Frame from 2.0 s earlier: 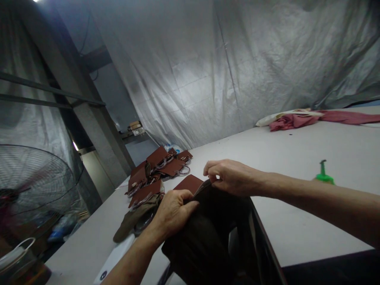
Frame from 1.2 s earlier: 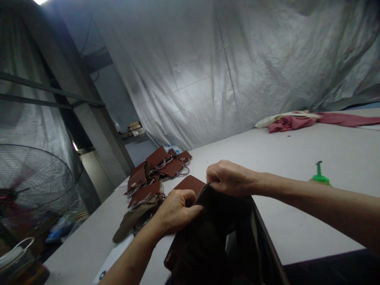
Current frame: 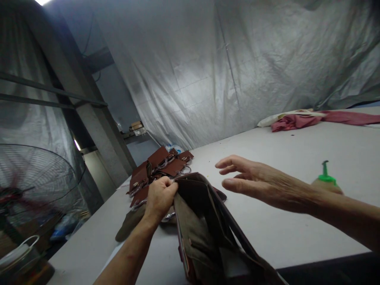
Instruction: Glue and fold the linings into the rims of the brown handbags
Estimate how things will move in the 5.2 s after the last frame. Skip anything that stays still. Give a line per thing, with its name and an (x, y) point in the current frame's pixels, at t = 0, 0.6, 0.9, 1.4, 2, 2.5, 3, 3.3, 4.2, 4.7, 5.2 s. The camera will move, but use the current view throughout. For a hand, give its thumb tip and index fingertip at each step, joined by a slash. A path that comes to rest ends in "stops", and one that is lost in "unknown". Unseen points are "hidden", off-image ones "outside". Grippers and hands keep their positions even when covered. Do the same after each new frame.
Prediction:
brown handbag with olive lining: (213, 234) (218, 227) (220, 227) (218, 224) (218, 224) (220, 222) (223, 224) (221, 228) (220, 230) (219, 230) (222, 229)
left hand: (177, 186)/(175, 194) (185, 191)/(189, 181) (194, 187)/(191, 183) (194, 180)/(191, 185) (194, 180)/(192, 184) (194, 181)/(193, 185) (196, 181)/(194, 185) (195, 195)/(187, 180) (186, 194)/(191, 186) (185, 195)/(193, 186) (192, 184)/(190, 186)
right hand: (224, 182)/(218, 170) (249, 197)/(234, 182) (249, 198)/(235, 188) (238, 187)/(234, 184) (232, 179)/(228, 180) (224, 177)/(221, 178) (209, 180)/(204, 178) (207, 176)/(205, 178) (195, 180)/(194, 183) (197, 179)/(195, 183) (197, 175)/(193, 173)

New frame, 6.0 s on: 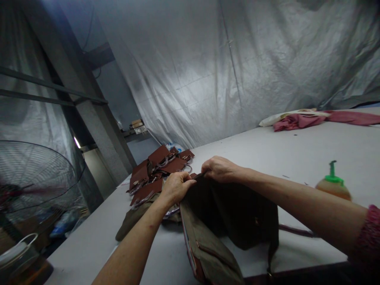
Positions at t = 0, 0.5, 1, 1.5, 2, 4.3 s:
left hand: (194, 182)/(191, 186) (198, 179)/(198, 182) (198, 180)/(198, 182) (205, 175)/(203, 177) (208, 176)/(207, 178) (191, 208)/(194, 207)
right hand: (208, 176)/(203, 177) (205, 176)/(201, 177) (228, 178)/(230, 182) (232, 175)/(239, 181) (232, 180)/(237, 186) (256, 189)/(257, 188)

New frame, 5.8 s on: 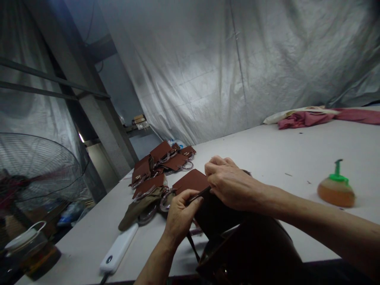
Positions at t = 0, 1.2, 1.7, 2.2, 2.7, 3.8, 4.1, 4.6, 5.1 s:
brown handbag with olive lining: (243, 237) (248, 237) (234, 227) (223, 224) (225, 225) (226, 227) (225, 227) (217, 226) (214, 217)
left hand: (204, 197)/(206, 196) (217, 192)/(215, 195) (207, 184)/(204, 190) (200, 193)/(195, 198) (201, 193)/(202, 195) (208, 184)/(210, 184) (211, 186)/(211, 188) (199, 182)/(195, 184) (187, 181)/(185, 183)
right hand: (211, 186)/(216, 192) (232, 177)/(237, 183) (226, 168)/(230, 173) (236, 172)/(225, 173) (221, 177)/(220, 179) (218, 174)/(218, 175) (218, 178)/(219, 179) (220, 164)/(216, 167) (228, 234)/(214, 185)

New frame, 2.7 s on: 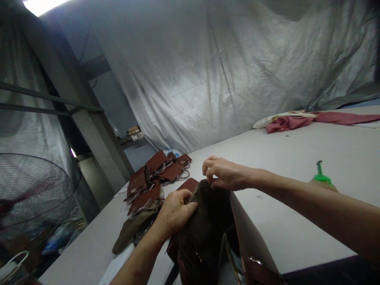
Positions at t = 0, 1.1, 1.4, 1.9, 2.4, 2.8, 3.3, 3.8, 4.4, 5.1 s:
brown handbag with olive lining: (220, 237) (221, 239) (220, 239) (213, 238) (209, 230) (218, 223) (225, 222) (223, 222) (225, 224) (227, 226)
left hand: (195, 205)/(196, 207) (201, 195)/(203, 195) (204, 197)/(205, 199) (193, 194)/(190, 196) (182, 193)/(180, 195) (181, 194)/(182, 188) (193, 195)/(199, 184) (201, 190)/(199, 188) (198, 186)/(193, 192) (199, 185)/(195, 191)
right hand: (214, 186)/(213, 188) (210, 184)/(211, 185) (211, 188)/(212, 189) (211, 174)/(207, 177) (220, 247)/(205, 196) (237, 219)/(222, 191) (246, 204)/(232, 191) (238, 199)/(230, 197) (237, 192)/(236, 193) (233, 184)/(237, 189)

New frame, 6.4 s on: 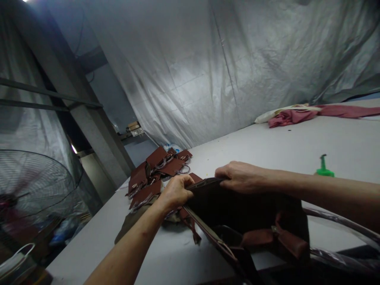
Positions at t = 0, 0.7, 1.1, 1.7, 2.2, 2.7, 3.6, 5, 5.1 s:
left hand: (193, 197)/(195, 191) (199, 190)/(200, 191) (199, 186)/(196, 190) (198, 188)/(193, 185) (182, 196)/(185, 190) (187, 192)/(189, 192) (188, 189)/(188, 192) (193, 187)/(193, 190) (192, 185)/(192, 190)
right hand: (226, 184)/(222, 186) (218, 181)/(211, 179) (216, 181)/(217, 186) (206, 185)/(202, 187) (205, 183)/(206, 187) (205, 184)/(200, 186) (203, 181)/(202, 184) (198, 179)/(203, 183) (198, 179)/(202, 182)

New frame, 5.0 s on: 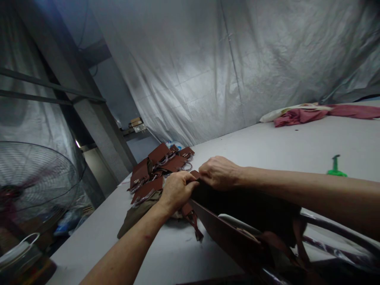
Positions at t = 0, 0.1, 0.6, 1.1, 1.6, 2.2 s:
left hand: (197, 183)/(197, 186) (196, 182)/(196, 186) (187, 192)/(185, 194) (180, 179)/(182, 186) (184, 185)/(181, 195) (237, 258)/(228, 218)

